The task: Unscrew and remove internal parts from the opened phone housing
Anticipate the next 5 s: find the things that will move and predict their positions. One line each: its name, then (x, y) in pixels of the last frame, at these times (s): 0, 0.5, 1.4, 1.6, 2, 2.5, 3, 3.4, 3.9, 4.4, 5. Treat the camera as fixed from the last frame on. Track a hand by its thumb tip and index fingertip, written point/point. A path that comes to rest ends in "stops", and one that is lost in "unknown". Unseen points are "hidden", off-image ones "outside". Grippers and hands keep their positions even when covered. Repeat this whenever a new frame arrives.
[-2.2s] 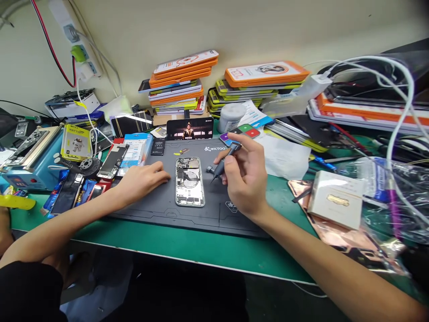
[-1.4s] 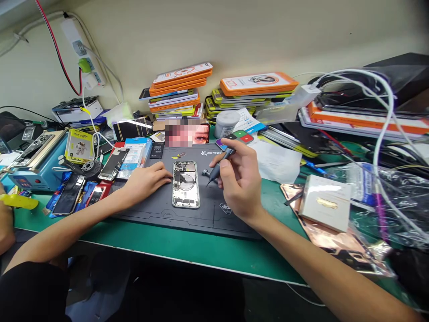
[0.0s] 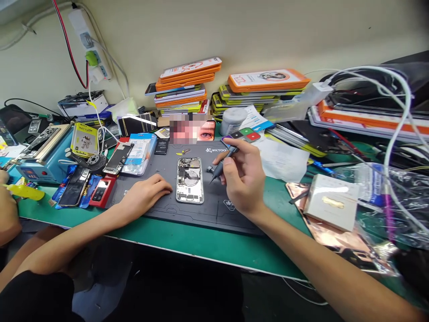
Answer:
gray precision screwdriver: (222, 165) (223, 161) (218, 160) (218, 161) (216, 164) (218, 162) (217, 165) (218, 164) (218, 164) (219, 156) (178, 169)
left hand: (167, 189)/(170, 191) (174, 188)/(173, 187) (171, 187)/(171, 187) (171, 187)/(171, 187) (168, 183)/(169, 184) (174, 187)/(171, 188) (170, 185)/(173, 185) (173, 185)/(173, 186) (182, 184)/(181, 185) (183, 205)/(187, 189) (176, 204)/(180, 196)
right hand: (225, 159)/(224, 141) (226, 156)/(226, 138) (223, 156)/(222, 140) (222, 156)/(222, 140) (220, 162)/(220, 145) (221, 155)/(220, 141) (221, 157)/(221, 143) (220, 158)/(220, 144) (221, 158)/(220, 143) (220, 156)/(227, 136) (181, 172)/(177, 171)

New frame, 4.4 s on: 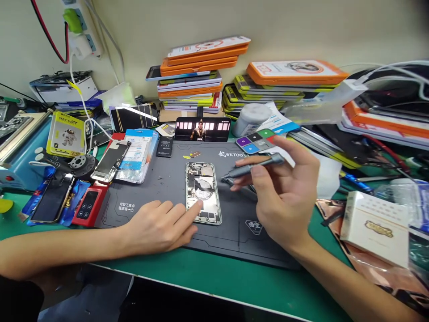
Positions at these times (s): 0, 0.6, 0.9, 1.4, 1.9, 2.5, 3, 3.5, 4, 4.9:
gray precision screwdriver: (249, 169) (188, 180) (201, 174) (212, 186) (210, 187) (211, 187) (212, 184) (211, 184) (209, 186) (220, 176)
left hand: (195, 228)/(199, 206) (185, 225)/(188, 213) (184, 220)/(178, 227) (189, 224)/(201, 209) (193, 218)/(199, 215) (190, 214)/(198, 210) (189, 212)/(197, 210) (187, 209)/(195, 211) (189, 212)/(199, 211) (179, 202)/(189, 202)
right hand: (252, 169)/(266, 143) (192, 184)/(187, 182) (209, 175)/(206, 164) (208, 184)/(214, 157) (207, 185)/(214, 161) (210, 184)/(219, 166) (215, 182)/(220, 161) (212, 181)/(218, 161) (211, 181)/(214, 161) (213, 181)/(226, 159)

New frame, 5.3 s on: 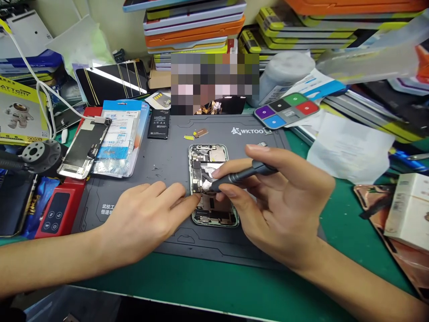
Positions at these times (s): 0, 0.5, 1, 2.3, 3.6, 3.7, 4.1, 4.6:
gray precision screwdriver: (240, 177) (231, 179) (227, 182) (221, 182) (221, 185) (223, 186) (259, 172) (260, 184)
left hand: (180, 201)/(191, 199) (182, 202)/(192, 198) (175, 202)/(193, 198) (176, 204)/(196, 197) (184, 203)/(164, 239) (178, 194)/(164, 229) (196, 213)/(197, 224) (202, 221)/(210, 221)
right hand: (219, 188)/(240, 150) (219, 190)/(236, 152) (230, 187)/(243, 152) (232, 186)/(228, 158) (213, 195)/(220, 164) (218, 195)/(239, 159) (253, 175)/(291, 117) (249, 197)/(307, 127)

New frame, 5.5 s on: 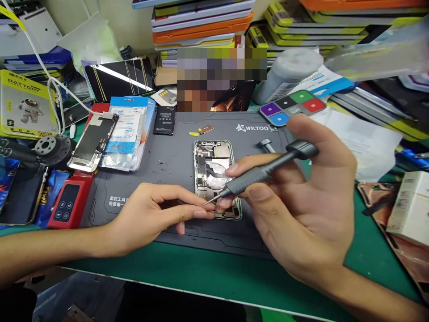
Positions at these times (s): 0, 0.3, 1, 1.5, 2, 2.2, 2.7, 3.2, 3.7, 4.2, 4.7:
gray precision screwdriver: (260, 174) (257, 174) (258, 176) (251, 173) (247, 173) (246, 173) (243, 174) (243, 174) (239, 174) (232, 176) (232, 174)
right hand: (246, 187)/(299, 123) (247, 186)/(298, 125) (246, 188)/(301, 126) (244, 182)/(280, 125) (243, 182)/(270, 126) (243, 182)/(267, 126) (239, 181)/(263, 128) (241, 181)/(264, 130) (240, 175)/(251, 131) (235, 172)/(239, 134) (233, 173)/(238, 134)

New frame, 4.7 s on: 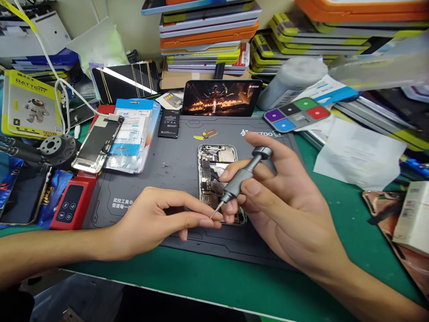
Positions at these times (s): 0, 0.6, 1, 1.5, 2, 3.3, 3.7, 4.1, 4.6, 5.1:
gray precision screwdriver: (241, 179) (242, 180) (240, 180) (280, 164) (242, 172) (222, 187) (226, 186) (227, 183) (226, 183) (230, 181)
left hand: (214, 221)/(221, 219) (213, 221)/(222, 222) (215, 224)/(223, 222) (225, 243)/(225, 248) (220, 248)/(221, 254) (212, 247)/(213, 252) (160, 164)/(160, 166) (159, 163)/(155, 166) (181, 200)/(180, 199) (186, 207)/(194, 208)
right hand: (242, 178)/(248, 139) (240, 178)/(248, 141) (242, 176)/(243, 140) (250, 176)/(329, 115) (219, 189)/(243, 146) (231, 190)/(232, 163) (235, 190)/(225, 165) (237, 190)/(229, 162) (236, 191)/(230, 162) (228, 190)/(231, 158)

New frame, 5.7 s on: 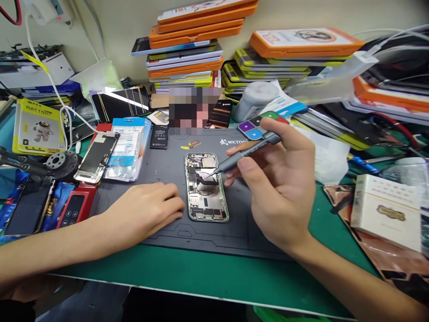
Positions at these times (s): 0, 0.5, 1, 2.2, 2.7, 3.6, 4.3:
gray precision screwdriver: (240, 157) (257, 175) hidden (232, 222) (232, 225) (231, 218) (227, 211)
small metal phone part: hidden (190, 200) (193, 205) (197, 213) (198, 212) (195, 210) (193, 207)
left hand: (180, 212)/(177, 211) (190, 194)/(186, 198) (191, 203)/(193, 201) (200, 220)/(193, 215) (202, 223)/(196, 214) (201, 216)/(196, 208) (196, 207)/(192, 202)
right hand: (240, 162)/(260, 121) (255, 164)/(260, 137) unknown

